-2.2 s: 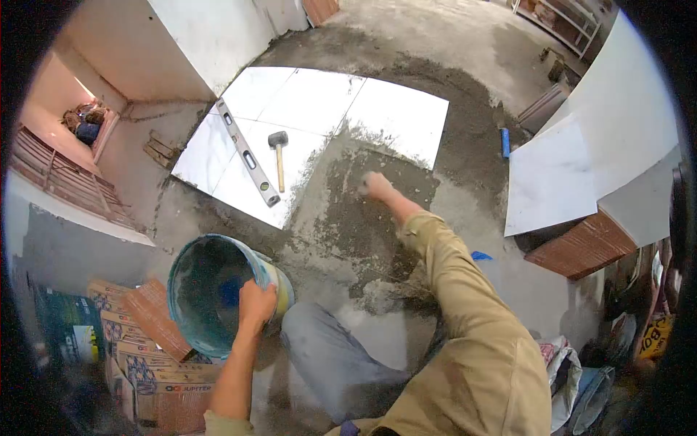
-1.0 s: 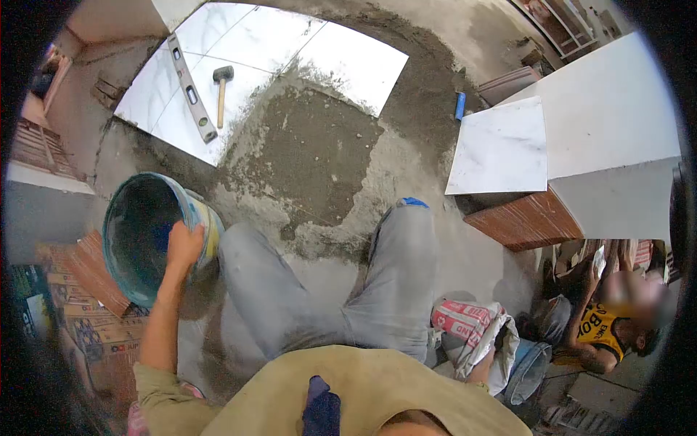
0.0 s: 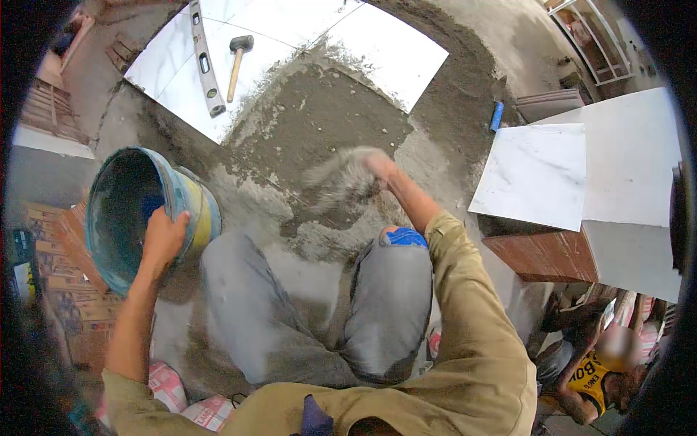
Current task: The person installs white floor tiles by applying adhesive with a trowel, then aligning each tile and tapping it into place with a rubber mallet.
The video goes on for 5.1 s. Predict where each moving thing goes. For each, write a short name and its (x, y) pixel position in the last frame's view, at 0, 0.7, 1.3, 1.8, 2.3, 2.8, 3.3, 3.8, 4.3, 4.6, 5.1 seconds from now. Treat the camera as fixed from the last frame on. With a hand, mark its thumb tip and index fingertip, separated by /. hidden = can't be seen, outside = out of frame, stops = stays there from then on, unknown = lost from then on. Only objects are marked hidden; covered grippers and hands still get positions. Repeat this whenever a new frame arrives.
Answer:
blue-handled trowel: (499, 110) (499, 110) (499, 110) (499, 110) (499, 110) (499, 110) (499, 110) (497, 108) (508, 115) (476, 181) (464, 177)
left hand: (186, 214)/(175, 211) (184, 214)/(172, 212) (187, 215)/(179, 210) (185, 215)/(176, 213) (185, 216)/(178, 212) (183, 221)/(175, 217) (177, 223)/(161, 218) (183, 215)/(167, 215) (182, 219)/(170, 214) (179, 216)/(169, 210) (182, 218)/(173, 216)
right hand: (356, 167)/(354, 169) (300, 138)/(301, 137) (322, 127)/(317, 129) (315, 127)/(315, 130) (312, 86)/(308, 86) (419, 157)/(414, 145) (485, 127)/(495, 128) (488, 121)/(497, 126) (492, 134)/(496, 139) (467, 186)/(473, 189) (455, 192)/(458, 195)

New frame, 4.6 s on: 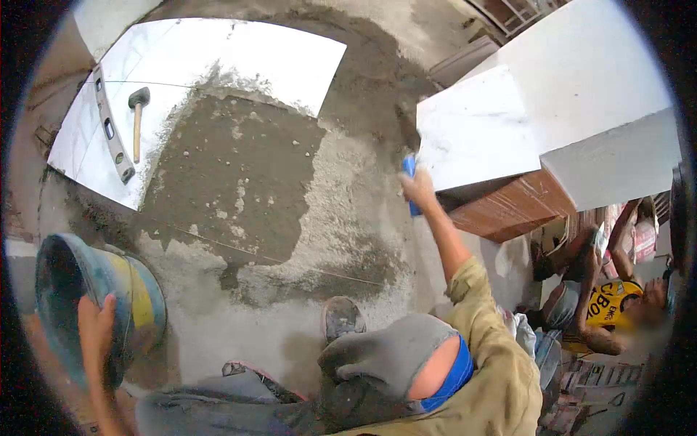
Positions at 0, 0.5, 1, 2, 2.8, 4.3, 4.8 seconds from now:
blue-handled trowel: (411, 161) (395, 161) (331, 119) (245, 95) (342, 84) (210, 76) (166, 153)
right hand: (403, 171)/(410, 171) (391, 182)/(396, 183) (344, 127)/(350, 124) (250, 109)/(256, 105) (347, 92)/(353, 90) (227, 76)/(227, 72) (191, 148)/(185, 143)

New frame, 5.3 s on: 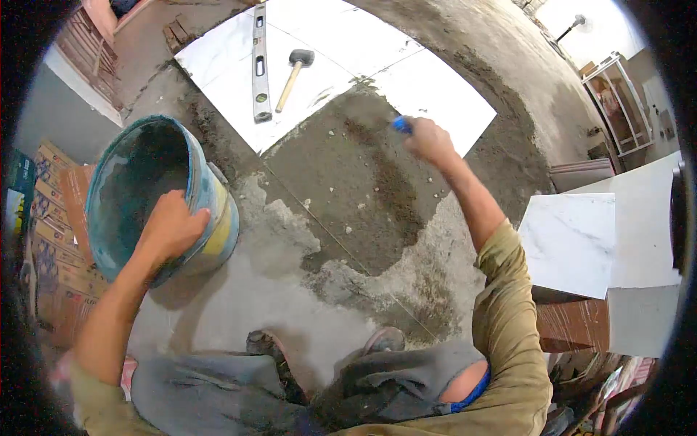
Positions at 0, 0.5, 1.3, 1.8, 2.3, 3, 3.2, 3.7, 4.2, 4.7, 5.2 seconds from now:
blue-handled trowel: (390, 118) (397, 87) (323, 160) (494, 267) (493, 281) stops
blue sponge: hidden hidden hidden hidden (186, 221) (168, 232) (162, 236) (149, 245) (327, 218) (422, 194) (357, 235)
left hand: (205, 211)/(191, 208) (206, 209)/(191, 205) (205, 214)/(189, 209) (199, 231)/(188, 219) (162, 181)/(158, 191) (208, 231)/(206, 222) (203, 238)/(202, 229) (156, 228)/(168, 220) (345, 220)/(332, 209) (437, 200)/(426, 186) (357, 244)/(364, 230)
right hand: (410, 138)/(402, 126) (402, 102)/(408, 95) (359, 191)/(357, 175) (486, 274)/(488, 277) (492, 294)/(500, 292) (406, 384)/(400, 370) (394, 379)/(387, 367) (408, 405)/(405, 392) (399, 415)/(401, 408) (413, 397)/(407, 393) (411, 397)/(400, 390)

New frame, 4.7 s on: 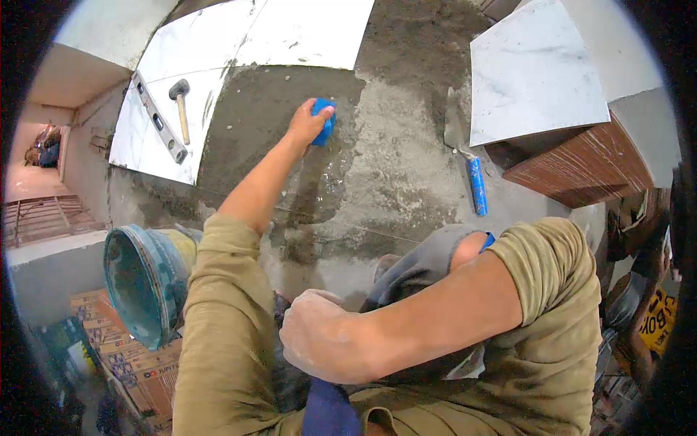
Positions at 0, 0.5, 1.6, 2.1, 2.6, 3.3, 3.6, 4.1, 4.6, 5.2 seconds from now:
blue sponge: (322, 121) (282, 197) (249, 57) (220, 153) (104, 234) (135, 281) (103, 237) (236, 190) (191, 188) (202, 181)
left hand: (335, 118)/(323, 112) (287, 204)/(289, 188) (257, 61)/(252, 55) (234, 140)/(229, 145) (112, 212)/(118, 213) (139, 278)/(143, 268) (104, 225)/(121, 209) (247, 193)/(246, 184) (197, 188)/(197, 185) (216, 175)/(210, 178)
right hand: (330, 348)/(327, 344) (329, 348)/(321, 342) (301, 298)/(297, 287) (279, 298)/(281, 289) (307, 343)/(298, 328) (301, 354)/(298, 343) (301, 357)/(305, 347) (307, 343)/(294, 330) (300, 331)/(296, 320) (299, 320)/(295, 306)

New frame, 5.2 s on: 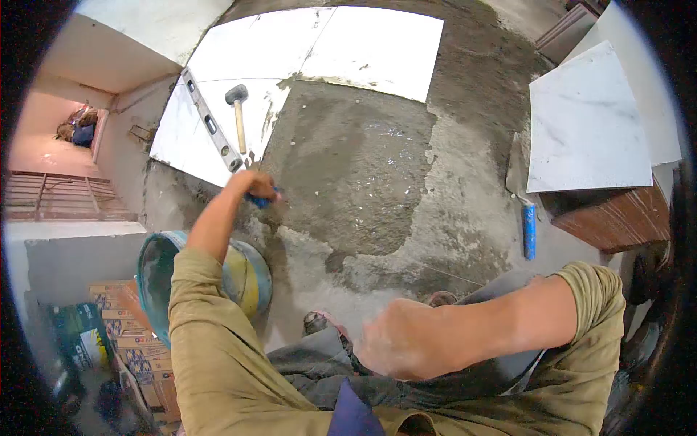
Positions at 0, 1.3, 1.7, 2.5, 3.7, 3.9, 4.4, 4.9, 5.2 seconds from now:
blue sponge: (261, 196) (277, 151) (263, 297) (243, 239) (166, 337) (139, 349) (109, 284) (160, 147) (241, 107)
rubber mallet with wooden handle: (239, 113) (239, 113) (239, 113) (239, 113) (239, 113) (239, 113) (233, 111) (225, 109) (224, 106)
left hand: (277, 192)/(269, 193) (294, 159)/(275, 137) (260, 317)/(267, 293) (243, 250)/(246, 233) (154, 330)/(153, 322) (129, 341)/(128, 335) (98, 273)/(96, 264) (155, 142)/(162, 127) (240, 105)/(229, 95)
right hand: (386, 362)/(382, 349) (388, 374)/(387, 367) (353, 366)/(354, 362) (388, 342)/(390, 332) (227, 173)/(237, 161) (231, 161)/(244, 154) (232, 140)/(235, 126) (224, 144)/(225, 132) (275, 176)/(278, 172)

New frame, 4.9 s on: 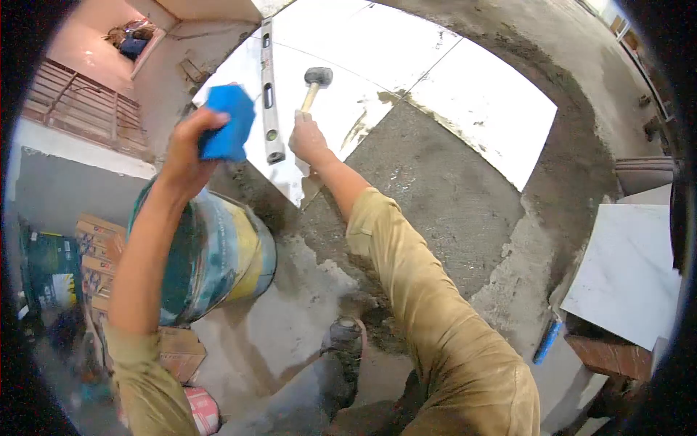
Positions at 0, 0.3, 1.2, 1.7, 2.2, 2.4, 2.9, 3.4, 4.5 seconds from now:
blue sponge: (227, 123) (336, 104) (381, 107) (311, 176) (320, 116) (334, 93) (317, 147) (353, 130) (393, 78)
left hand: (224, 115)/(239, 92) (337, 102)/(327, 82) (370, 104)/(387, 100) (303, 171)/(320, 168) (331, 109)/(329, 110) (338, 93)/(329, 87) (303, 141)/(315, 138) (345, 127)/(355, 118) (391, 77)/(382, 73)
right hand: (295, 136)/(301, 122) (368, 225)/(370, 220) (503, 379)/(503, 361) (505, 406)/(500, 389) (508, 409)/(505, 391) (508, 401)/(509, 382) (507, 396)/(502, 377) (504, 411)/(499, 391) (528, 392)/(524, 372)

